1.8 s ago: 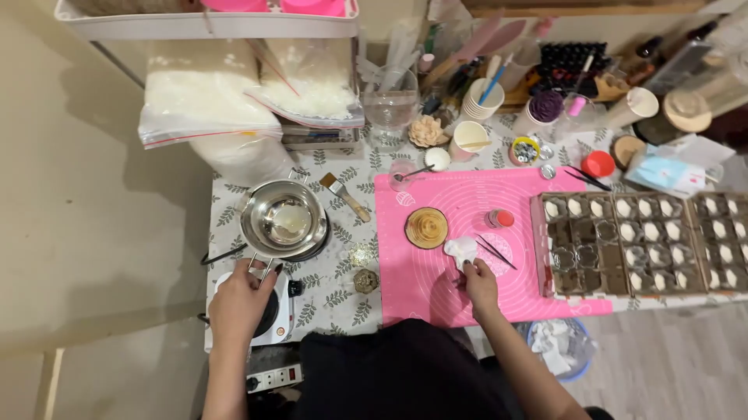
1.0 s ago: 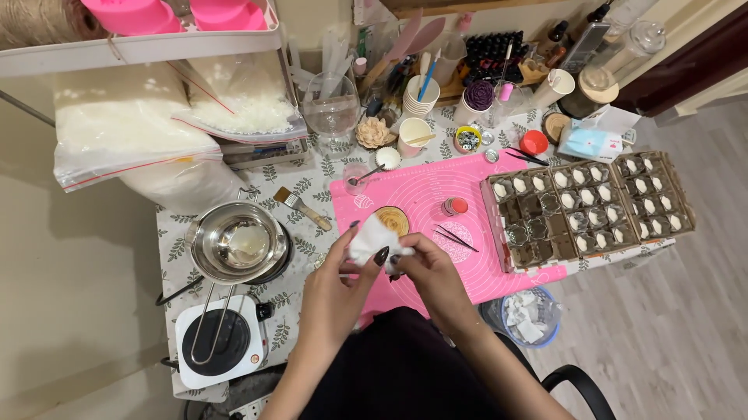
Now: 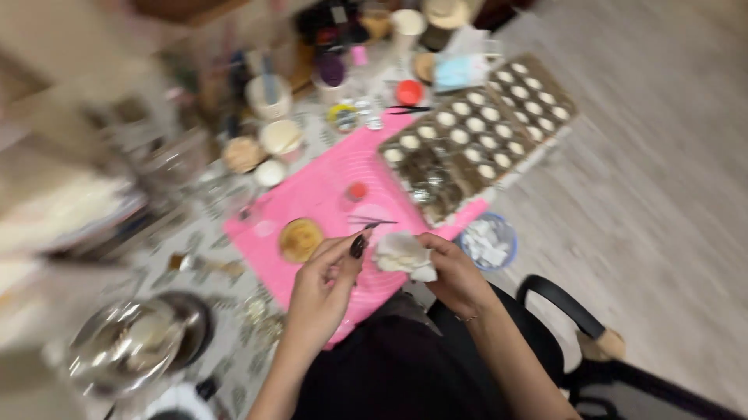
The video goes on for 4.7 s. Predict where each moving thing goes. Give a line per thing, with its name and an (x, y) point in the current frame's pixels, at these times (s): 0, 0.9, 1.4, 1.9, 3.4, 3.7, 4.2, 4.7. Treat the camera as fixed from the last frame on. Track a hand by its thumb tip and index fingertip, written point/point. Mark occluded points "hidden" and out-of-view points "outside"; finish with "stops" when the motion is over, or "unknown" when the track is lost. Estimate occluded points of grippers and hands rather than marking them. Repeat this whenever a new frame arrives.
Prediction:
black tweezers: (372, 222) (372, 222) (372, 222) (372, 222) (390, 187) (390, 125) (352, 144) (365, 138)
round wooden coaster: (302, 240) (302, 240) (302, 240) (302, 240) (303, 237) (325, 233) (354, 210) (353, 213)
left hand: (357, 255)/(365, 245) (425, 214)/(424, 195) (405, 182)/(402, 186) (279, 204)/(268, 194) (323, 249)/(283, 226) (344, 249)/(297, 218) (363, 212)/(334, 184) (364, 191)/(351, 175)
right hand: (419, 253)/(411, 247) (496, 239)/(514, 248) (481, 167)/(483, 158) (398, 133)/(394, 160) (399, 196)/(395, 189) (404, 130)/(401, 124) (370, 150)/(370, 147) (389, 193)/(385, 187)

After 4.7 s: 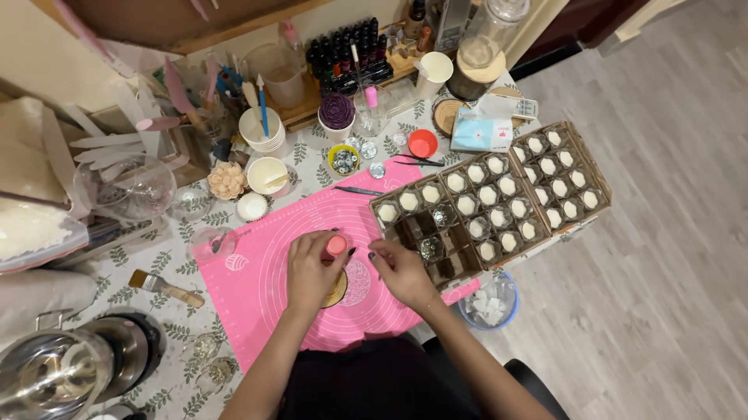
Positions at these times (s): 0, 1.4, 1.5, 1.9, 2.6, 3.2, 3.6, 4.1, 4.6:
red tealight candle in a metal cup: (337, 245) (289, 339) (291, 333) (346, 278) (344, 246) (261, 252) (237, 220) (225, 211) (262, 231)
blue sculpting tool with white tips: (263, 111) (263, 111) (263, 111) (263, 111) (263, 111) (263, 111) (263, 111) (278, 112) (357, 150)
left hand: (347, 253)/(335, 233) (281, 377)/(267, 332) (289, 365)/(274, 325) (345, 303)/(337, 260) (349, 268)/(327, 230) (278, 267)/(249, 239) (254, 239)/(226, 209) (241, 227)/(213, 197) (280, 245)/(247, 221)
right hand: (373, 261)/(370, 250) (307, 326)/(282, 326) (313, 316)/(280, 324) (363, 267)/(342, 272) (372, 231)/(360, 231) (370, 203)/(368, 208) (324, 137)/(323, 128) (275, 98)/(286, 100) (380, 143)/(367, 150)

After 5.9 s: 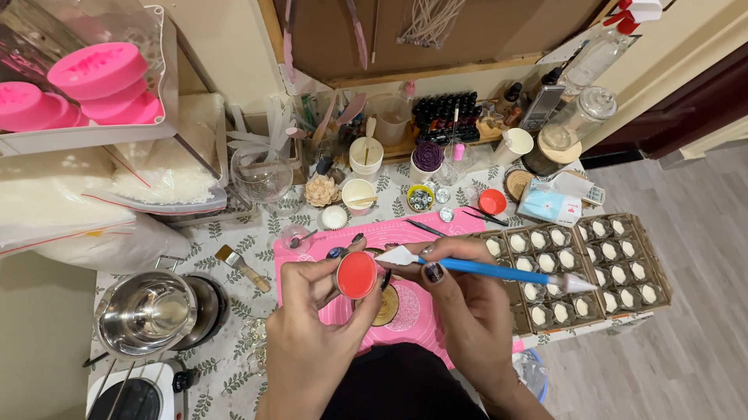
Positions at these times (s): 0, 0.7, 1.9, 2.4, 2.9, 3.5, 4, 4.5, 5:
red tealight candle in a metal cup: (356, 274) (357, 275) (356, 270) (359, 264) (353, 266) (359, 266) (362, 265) (360, 262) (357, 258)
blue sculpting tool with white tips: (489, 270) (487, 276) (483, 278) (482, 281) (458, 301) (477, 286) (487, 266) (473, 287) (459, 282)
left hand: (373, 287)/(327, 269) (376, 289)/(331, 271) (374, 282)/(332, 263) (345, 270)/(351, 235) (333, 269)/(347, 238) (339, 268)/(354, 236) (335, 263)/(358, 239) (336, 262)/(352, 234) (337, 263)/(349, 233)
right hand: (434, 271)/(430, 255) (432, 275)/(428, 260) (424, 277)/(420, 258) (422, 276)/(418, 257) (406, 282)/(397, 264) (410, 276)/(426, 253) (419, 267)/(424, 245) (407, 273)/(408, 261) (397, 265)/(399, 257)

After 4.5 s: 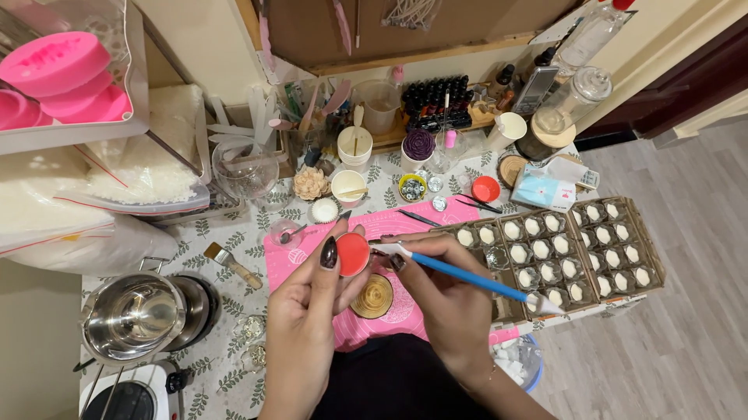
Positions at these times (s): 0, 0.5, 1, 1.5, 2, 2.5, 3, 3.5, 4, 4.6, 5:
red tealight candle in a metal cup: (352, 254) (349, 250) (345, 249) (352, 248) (352, 250) (358, 254) (361, 254) (365, 255) (358, 250) (362, 254) (367, 248)
blue sculpting tool with white tips: (466, 276) (455, 271) (446, 269) (447, 278) (444, 282) (447, 278) (451, 299) (458, 289) (456, 278) (451, 286) (462, 276)
left hand: (327, 255)/(344, 226) (328, 256)/(341, 224) (327, 257)/(335, 225) (337, 257)/(343, 225) (334, 258)/(342, 229) (341, 258)/(350, 228) (342, 260)/(356, 232) (351, 261)/(362, 233) (339, 258)/(356, 234) (345, 260)/(361, 242) (352, 259)/(349, 222)
right hand: (401, 264)/(401, 251) (391, 256)/(393, 248) (383, 254)/(385, 250) (385, 253)/(387, 245) (380, 254)/(385, 245) (379, 256)/(387, 233) (391, 262)/(397, 253) (401, 256)/(405, 247) (394, 254)/(398, 247) stops

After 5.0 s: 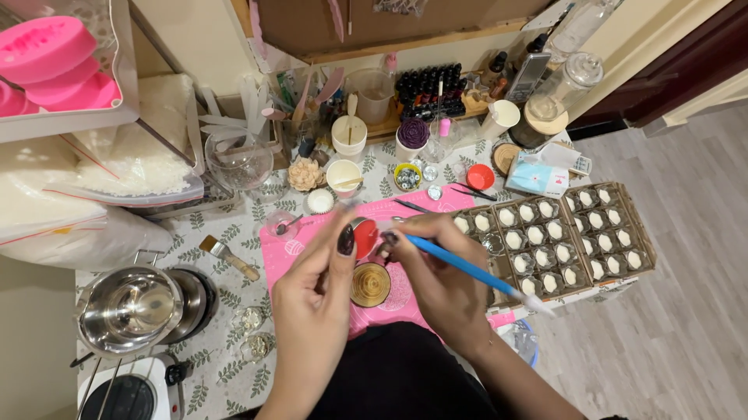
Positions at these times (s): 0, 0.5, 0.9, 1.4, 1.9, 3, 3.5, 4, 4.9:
red tealight candle in a metal cup: (365, 238) (392, 246) (391, 275) (391, 294) (410, 296) (396, 289) stops
blue sculpting tool with white tips: (460, 265) (495, 305) (476, 285) (474, 291) (466, 266) (489, 267) (479, 266) (482, 272) (494, 284)
left hand: (349, 249)/(346, 212) (311, 277)/(297, 251) (371, 315)/(334, 235) (410, 334)/(387, 258) (425, 332)/(396, 265) (412, 316)/(405, 259) (407, 308)/(398, 253) (400, 319)/(394, 261) (399, 316)/(406, 265)
right hand: (394, 243)/(396, 235) (436, 275)/(445, 269) (447, 290)/(450, 275) (450, 307)/(453, 291) (453, 284)/(449, 266) (447, 286)/(440, 276) (436, 280)/(431, 269) (439, 293)/(431, 284) (430, 296)/(424, 274)

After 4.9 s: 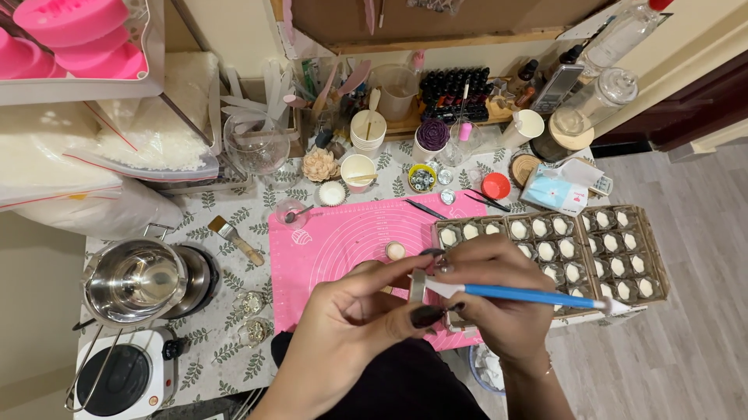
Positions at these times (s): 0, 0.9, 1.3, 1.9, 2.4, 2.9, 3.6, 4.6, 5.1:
red tealight candle in a metal cup: (417, 288) (408, 284) (380, 275) (300, 282) (276, 286) (272, 289) (281, 261) (283, 216) (294, 214)
blue sculpting tool with white tips: (520, 294) (554, 306) (439, 222) (363, 253) (338, 278) (341, 277) (340, 258) (341, 248) (341, 248)
left hand: (421, 317)/(429, 265) (391, 304)/(409, 282) (351, 261)/(406, 275) (274, 289)/(311, 265) (245, 296)/(286, 270) (242, 294)/(285, 272) (252, 269)/(293, 246) (259, 225)/(291, 201) (274, 219)/(302, 201)
right hand: (453, 300)/(447, 276) (464, 300)/(461, 291) (425, 234)/(425, 231) (371, 266)/(378, 268) (369, 278)/(363, 284) (376, 274)/(377, 274) (357, 257)/(364, 252) (374, 246)/(378, 258) (387, 210)/(381, 211)

